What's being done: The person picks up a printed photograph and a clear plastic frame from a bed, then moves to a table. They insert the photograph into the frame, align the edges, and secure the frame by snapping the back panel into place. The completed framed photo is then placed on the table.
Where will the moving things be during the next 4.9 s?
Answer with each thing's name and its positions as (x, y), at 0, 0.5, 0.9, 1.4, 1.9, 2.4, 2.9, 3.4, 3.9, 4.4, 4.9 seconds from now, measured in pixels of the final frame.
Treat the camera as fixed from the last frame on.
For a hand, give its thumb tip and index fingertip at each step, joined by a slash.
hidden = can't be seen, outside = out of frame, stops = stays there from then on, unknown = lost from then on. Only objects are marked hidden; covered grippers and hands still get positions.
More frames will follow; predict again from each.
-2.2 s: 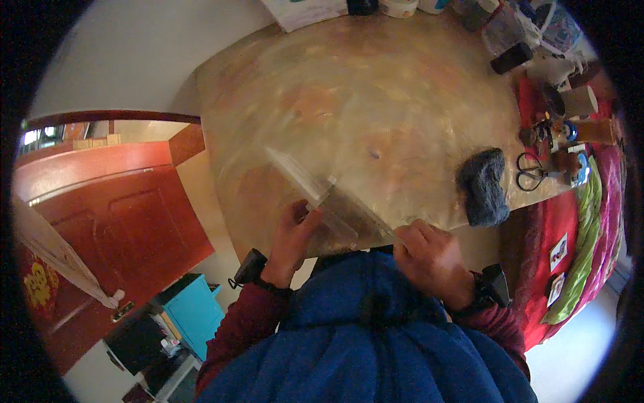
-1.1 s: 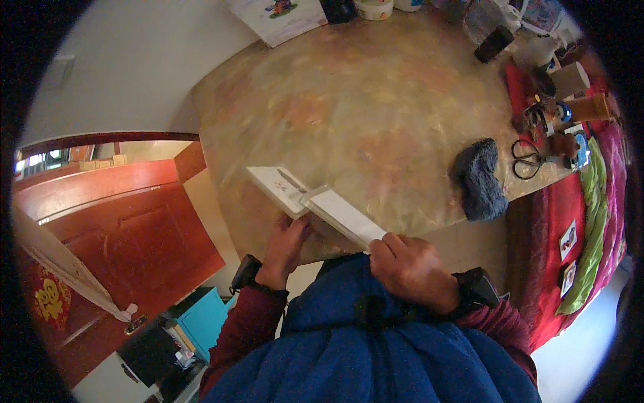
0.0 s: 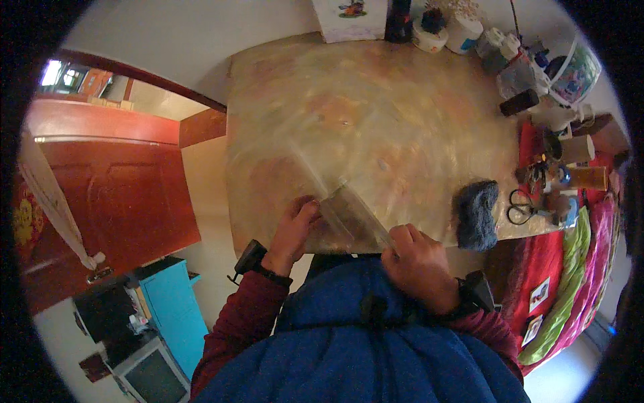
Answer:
clear acrylic double photo frame: (337, 201) (347, 196) (341, 209) (329, 207) (327, 217) (329, 218) (336, 211) (335, 209) (335, 210) (345, 209) (355, 208)
left hand: (312, 204)/(316, 198) (324, 208)/(323, 200) (319, 213)/(318, 204) (313, 219)/(311, 211) (318, 225)/(316, 219) (324, 233)/(320, 222) (335, 232)/(321, 215) (334, 232)/(319, 211) (333, 231)/(321, 213) (336, 233)/(322, 214) (344, 230)/(326, 209)
right hand: (389, 246)/(399, 244) (380, 242)/(395, 225) (365, 238)/(366, 196) (359, 251)/(348, 188) (360, 256)/(348, 189) (366, 258)/(348, 190) (374, 237)/(356, 190) (361, 207)/(353, 184) (360, 207)/(350, 185) (362, 209)/(350, 185) (367, 203)/(352, 184)

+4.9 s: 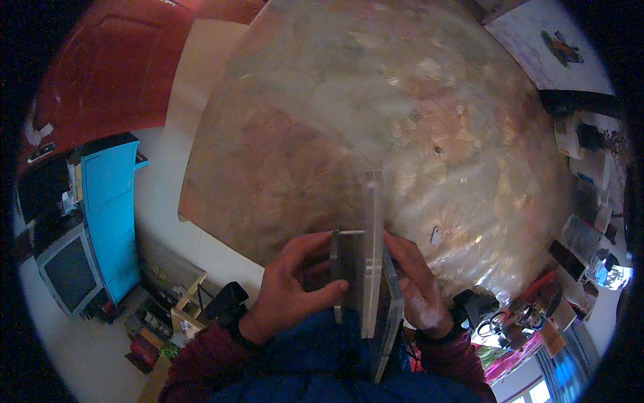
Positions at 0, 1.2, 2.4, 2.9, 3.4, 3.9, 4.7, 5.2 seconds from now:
clear acrylic double photo frame: (372, 272) (389, 262) (319, 260) (322, 258) (325, 254) (330, 249) (337, 257) (353, 268)
left hand: (341, 289)/(330, 237) (346, 284)/(335, 233) (298, 273)/(293, 237) (299, 260)/(300, 239) (307, 254)/(311, 235) (307, 250)/(312, 235) (329, 325)/(282, 228) (369, 313)/(372, 271)
right hand: (395, 287)/(388, 233) (409, 275)/(393, 242) (371, 293)/(379, 257) (371, 297)/(377, 262) (372, 288)/(378, 256) (377, 283)/(379, 252) stops

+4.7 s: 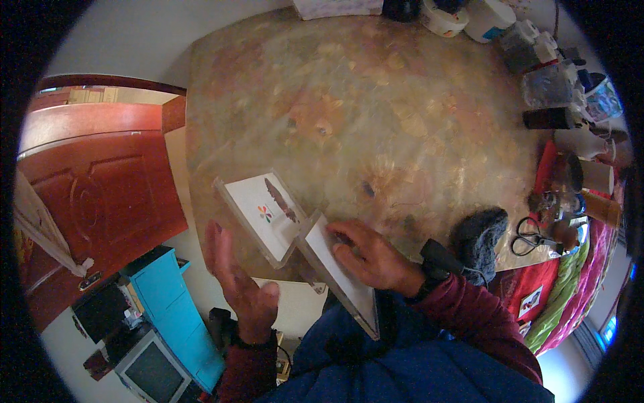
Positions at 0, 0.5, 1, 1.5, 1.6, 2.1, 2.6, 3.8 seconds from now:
small metal screw cap: (368, 188) (368, 188) (368, 188) (368, 187) (367, 185) (324, 211) hidden (328, 212)
left hand: (277, 281)/(227, 231) (321, 269)/(296, 235) stops
right hand: (337, 251)/(334, 229) (337, 251)/(334, 229) (357, 225)/(360, 208) (369, 190)/(375, 184) (371, 189)/(377, 183) (330, 218)/(334, 214) (341, 209)/(338, 206) (341, 209)/(341, 204)

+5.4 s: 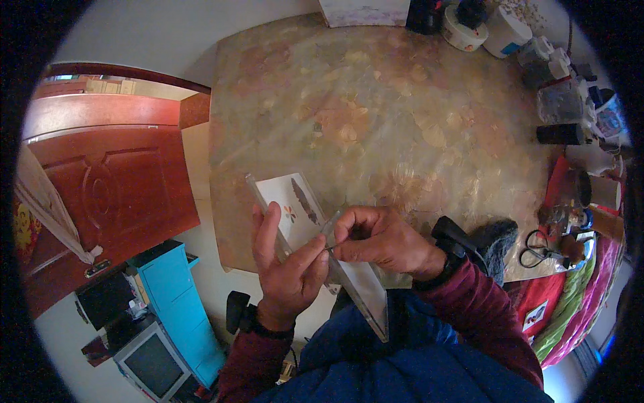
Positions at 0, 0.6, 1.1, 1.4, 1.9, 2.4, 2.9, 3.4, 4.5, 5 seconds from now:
small metal screw cap: (331, 247) (338, 245) (334, 246) (334, 244) (335, 241) (331, 241) (339, 226) (344, 216) (356, 224) (352, 236)
right hand: (338, 255)/(337, 244) (342, 262)/(349, 245) (336, 253)/(345, 242) (335, 253)/(345, 242) (339, 250)/(341, 237) (340, 245)/(341, 232) (358, 228)/(356, 223) (353, 220)/(351, 217) (362, 222)/(362, 218) (361, 234)/(359, 230)

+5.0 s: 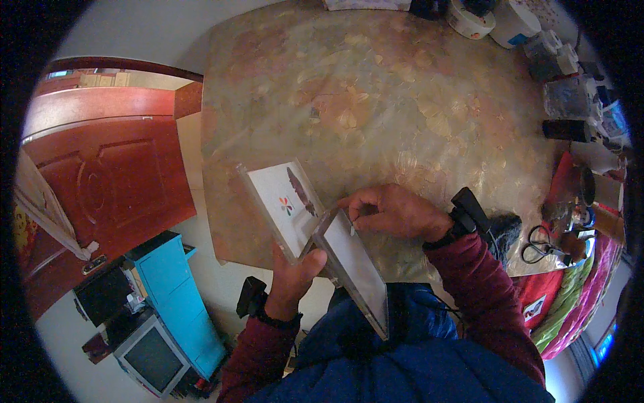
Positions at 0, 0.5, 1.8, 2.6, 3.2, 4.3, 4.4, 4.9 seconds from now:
small metal screw cap: (352, 229) (353, 230) (355, 233) (355, 233) (345, 215) (341, 202) stops
left hand: (322, 252)/(304, 216) (314, 258)/(302, 229) (319, 244)/(310, 225) (310, 239)/(315, 228) (309, 242)/(311, 233) (311, 240)/(313, 226) stops
right hand: (362, 227)/(360, 222) (362, 228)/(359, 222) (361, 233)/(359, 228) (359, 231)/(358, 224) (351, 219)/(352, 212) (347, 204)/(343, 197) stops

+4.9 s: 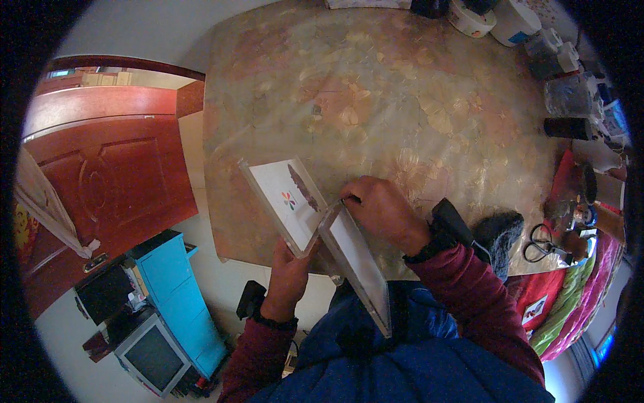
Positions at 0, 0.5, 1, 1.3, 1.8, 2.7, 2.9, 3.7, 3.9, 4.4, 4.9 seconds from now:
clear acrylic double photo frame: (319, 230) (323, 230) (336, 230) (347, 234) (351, 232) (337, 225) (334, 224) (323, 224) stops
left hand: (313, 239)/(313, 224) (316, 243)/(306, 225) (320, 237)/(315, 219) (326, 237)/(315, 212) (327, 235)/(316, 211) (321, 232)/(313, 213) (321, 231)/(315, 213) (320, 233)/(312, 213) (315, 236)/(312, 216) stops

